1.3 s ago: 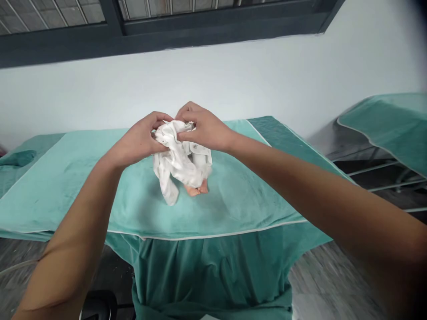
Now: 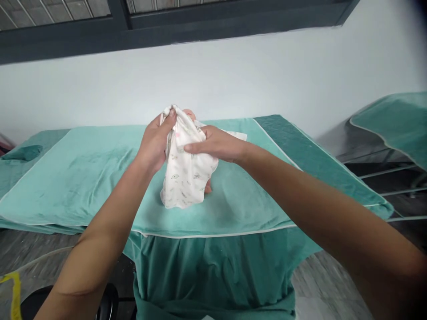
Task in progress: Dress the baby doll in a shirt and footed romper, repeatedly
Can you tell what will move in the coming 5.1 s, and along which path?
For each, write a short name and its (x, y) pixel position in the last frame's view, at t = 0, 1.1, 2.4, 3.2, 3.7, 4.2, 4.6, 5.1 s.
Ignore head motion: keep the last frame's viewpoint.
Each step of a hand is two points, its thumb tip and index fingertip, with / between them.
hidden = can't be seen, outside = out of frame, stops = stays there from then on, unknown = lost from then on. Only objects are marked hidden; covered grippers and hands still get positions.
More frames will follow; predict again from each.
white patterned baby pants: (185, 164) (171, 156) (194, 178) (202, 188) (196, 182) (200, 179) (200, 172) (193, 173)
right hand: (187, 143)/(186, 144) (185, 145)/(180, 147) (207, 166)/(205, 164) (216, 178)/(211, 174) (213, 169)/(215, 172) (221, 164)/(217, 161) (218, 154)/(218, 157) (190, 159)/(190, 161)

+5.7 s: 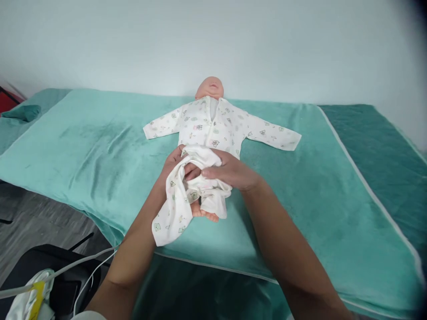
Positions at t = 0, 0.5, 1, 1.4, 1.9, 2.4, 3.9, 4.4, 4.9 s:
white patterned baby pants: (187, 191) (178, 195) (192, 188) (194, 185) (199, 185) (192, 187) (208, 224) (200, 214) (194, 203)
left hand: (198, 157)/(189, 157) (201, 163)/(189, 160) (186, 162)/(190, 158) (189, 166)/(192, 157) (191, 164)/(194, 159) unknown
right hand: (198, 177)/(186, 165) (181, 195)/(183, 191) (195, 170)/(194, 171) (200, 161)/(197, 160) (204, 152)/(201, 151) (189, 188)/(186, 176) (201, 195)/(203, 194) (198, 191)/(204, 189) (191, 189)/(199, 186)

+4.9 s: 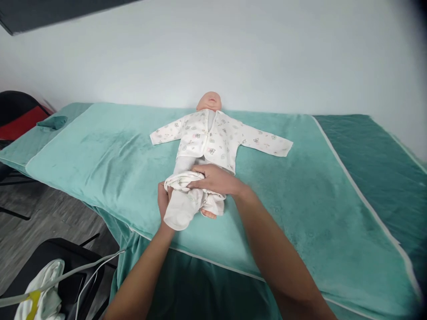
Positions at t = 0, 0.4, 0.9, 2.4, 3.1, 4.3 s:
white patterned baby pants: (190, 198) (188, 196) (190, 189) (191, 187) (191, 185) (196, 184)
white patterned baby shirt: (209, 138) (209, 138) (209, 138) (209, 138) (209, 138) (235, 144)
left hand: (173, 183)/(173, 187) (164, 161)/(166, 178) (174, 144)/(168, 162) (182, 203)/(180, 201) (166, 179)/(165, 181) (154, 143)/(152, 147)
right hand: (187, 185)/(195, 183) (191, 188)/(189, 184) (194, 175)/(187, 175) (193, 168)/(186, 161) (193, 166)/(196, 167) (278, 160)/(280, 167)

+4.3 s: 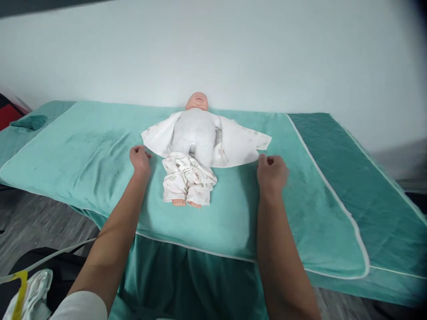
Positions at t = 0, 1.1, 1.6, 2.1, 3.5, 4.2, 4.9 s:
white patterned baby shirt: (223, 140) (225, 131) stops
left hand: (146, 142)/(145, 146) (177, 168)/(177, 167) (170, 146)/(168, 148) (170, 149)/(170, 153) (182, 168)/(187, 157) (178, 164)/(178, 157) (175, 150)/(171, 151)
right hand: (260, 153)/(262, 159) (213, 151)/(217, 153) (209, 153)/(214, 158) (206, 169)/(207, 168) (202, 172)/(197, 165) (213, 157)/(212, 163) (217, 150)/(215, 148)

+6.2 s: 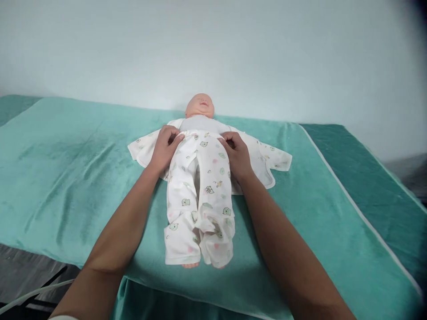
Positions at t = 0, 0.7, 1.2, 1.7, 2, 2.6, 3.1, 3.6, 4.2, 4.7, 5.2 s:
white patterned baby pants: (199, 194) (203, 186) (202, 188) (200, 183) (201, 184) (200, 184) (202, 188) (195, 187) (197, 187) (205, 185) (205, 186)
left hand: (184, 136)/(180, 139) (185, 119)/(180, 124) (188, 123)/(186, 130) (187, 123)/(189, 122) (187, 124)/(194, 120) (181, 151)/(183, 140) (183, 156)/(182, 151) (180, 158)/(181, 155) (177, 152)/(182, 150) (189, 180)/(191, 168) (185, 188)/(188, 173)
right hand: (219, 139)/(223, 144) (218, 125)/(227, 134) (214, 127)/(214, 135) (213, 123)/(215, 124) (213, 129)/(204, 123) (225, 150)/(220, 147) (221, 153)/(222, 153) (218, 162)/(215, 158) (217, 163)/(215, 157) (221, 153)/(217, 149) (223, 149)/(221, 151)

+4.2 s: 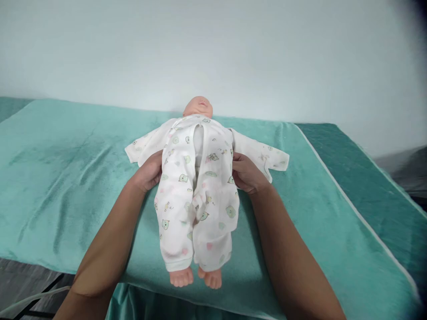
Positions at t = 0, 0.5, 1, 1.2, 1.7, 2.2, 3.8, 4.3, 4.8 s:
white patterned baby pants: (197, 189) (205, 187) (206, 188) (204, 186) (205, 185) (198, 187) stops
left hand: (176, 154)/(182, 152) (189, 183)/(190, 170) (186, 191)/(188, 175) (182, 176)/(187, 168) (179, 156)/(181, 148) (178, 158)/(182, 152) (186, 165)/(190, 159) unknown
right hand: (217, 164)/(215, 158) (221, 155)/(216, 151) (223, 151)/(221, 153) (223, 153)/(220, 154) (229, 155)/(226, 154) (220, 162)/(216, 151) (208, 171)/(207, 162) (208, 164)/(207, 155) unknown

